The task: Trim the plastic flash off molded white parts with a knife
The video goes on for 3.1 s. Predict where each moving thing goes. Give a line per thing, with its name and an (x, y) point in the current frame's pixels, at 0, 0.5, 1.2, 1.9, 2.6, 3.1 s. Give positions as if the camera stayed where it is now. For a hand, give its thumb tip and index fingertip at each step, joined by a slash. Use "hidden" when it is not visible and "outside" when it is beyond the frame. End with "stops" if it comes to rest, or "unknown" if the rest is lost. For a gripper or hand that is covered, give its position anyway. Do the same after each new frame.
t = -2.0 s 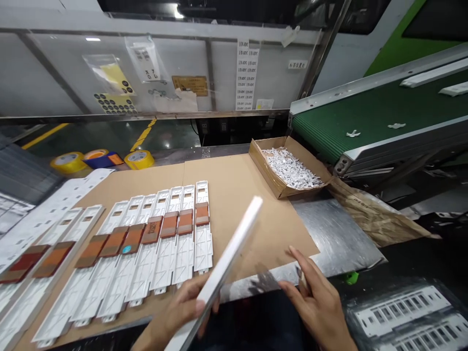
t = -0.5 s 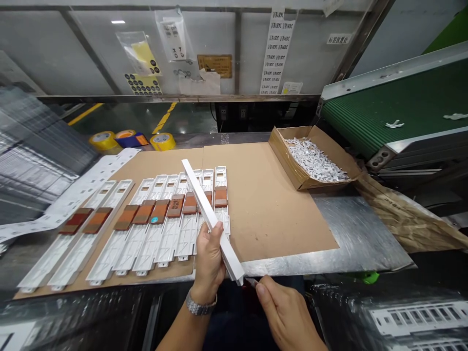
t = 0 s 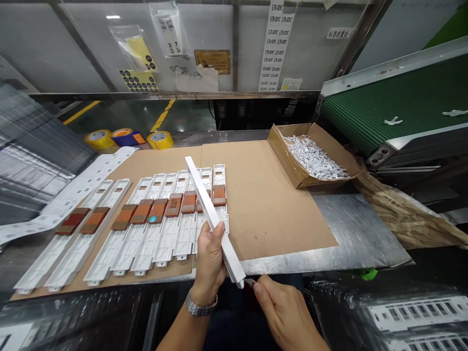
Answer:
long white ribbed plastic panel: (214, 220) (218, 220) (208, 223) (178, 222) (177, 222) (223, 228)
trimming knife: (252, 284) (252, 287) (270, 277) (261, 271) (265, 267) (295, 255)
left hand: (224, 219)/(220, 226) (227, 219)/(224, 217) (212, 220)/(203, 213) (217, 226)/(190, 225) (219, 225)/(192, 226) (235, 231)/(222, 219)
right hand: (257, 283)/(266, 307) (254, 285)/(266, 310) (273, 284)/(259, 277) (266, 281)/(259, 266) (269, 275)/(265, 262) (295, 263)/(290, 248)

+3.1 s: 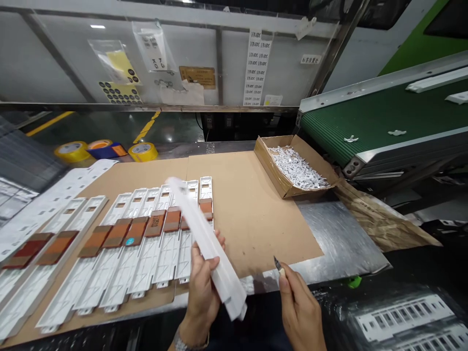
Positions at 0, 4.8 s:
long white ribbed plastic panel: (207, 249) (293, 214)
left hand: (219, 251)/(206, 238) (280, 232)/(279, 215)

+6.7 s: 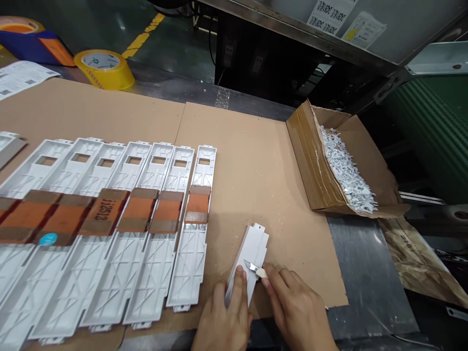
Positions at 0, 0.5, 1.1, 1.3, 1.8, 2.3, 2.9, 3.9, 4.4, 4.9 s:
long white ribbed plastic panel: (244, 283) (248, 286) outside outside outside outside outside outside outside outside
trimming knife: (261, 272) (285, 269) (326, 340) outside outside outside (323, 294) (333, 307) outside outside
left hand: (237, 304)/(243, 274) (243, 312)/(243, 277) outside outside outside outside/(249, 329) outside outside outside outside
right hand: (268, 281)/(263, 266) (274, 273)/(276, 250) (295, 324)/(275, 310) outside/(276, 329) outside/(271, 336) outside/(301, 339) (298, 285)/(303, 294) (308, 292)/(310, 306) unknown

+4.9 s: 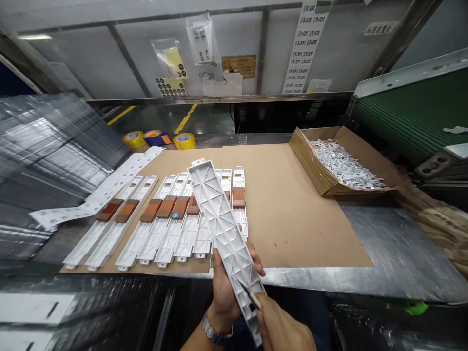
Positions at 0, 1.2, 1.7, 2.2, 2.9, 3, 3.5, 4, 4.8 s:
long white ribbed plastic panel: (227, 246) (215, 245) (213, 245) (214, 243) (244, 322) (243, 325) (243, 322) (239, 308) (213, 306)
trimming knife: (255, 300) (240, 297) (240, 295) (239, 292) (262, 297) (260, 298) (261, 300) (274, 280) (281, 231)
left hand: (217, 243)/(249, 253) (215, 260)/(233, 240) (214, 259)/(230, 238) (216, 256)/(236, 244) (245, 290)/outside (244, 293)/outside (244, 293)/outside (238, 282)/(250, 339) (210, 269)/(215, 297)
right hand: (262, 315)/(250, 296) (254, 300)/(247, 296) unknown

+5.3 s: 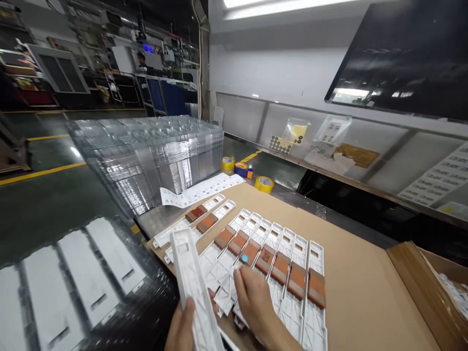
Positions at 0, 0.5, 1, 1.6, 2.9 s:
long white ribbed plastic panel: (196, 297) (201, 261) (204, 262) (208, 269) (201, 247)
orange taped weight block: (224, 237) (220, 239) (233, 224) (209, 274) (212, 231)
long white ribbed plastic panel: (218, 249) (218, 249) (218, 249) (218, 249) (283, 226)
left hand: (191, 296)/(203, 294) (204, 234)/(214, 243) (203, 235)/(216, 248) (209, 261)/(212, 249) (215, 225)/(214, 218)
right hand: (231, 274)/(230, 284) (220, 235)/(225, 230) (225, 231)/(226, 221) (208, 294)/(208, 248) (317, 250)/(308, 244)

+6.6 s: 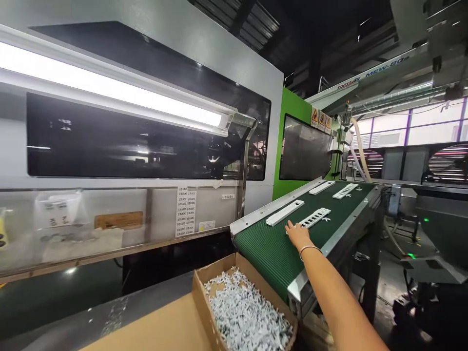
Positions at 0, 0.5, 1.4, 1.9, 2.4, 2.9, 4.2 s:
white slotted plastic strip: (313, 218) (231, 263) outside outside outside outside outside
right hand: (285, 235)/(286, 228) (234, 339)/(223, 332) outside outside outside outside outside

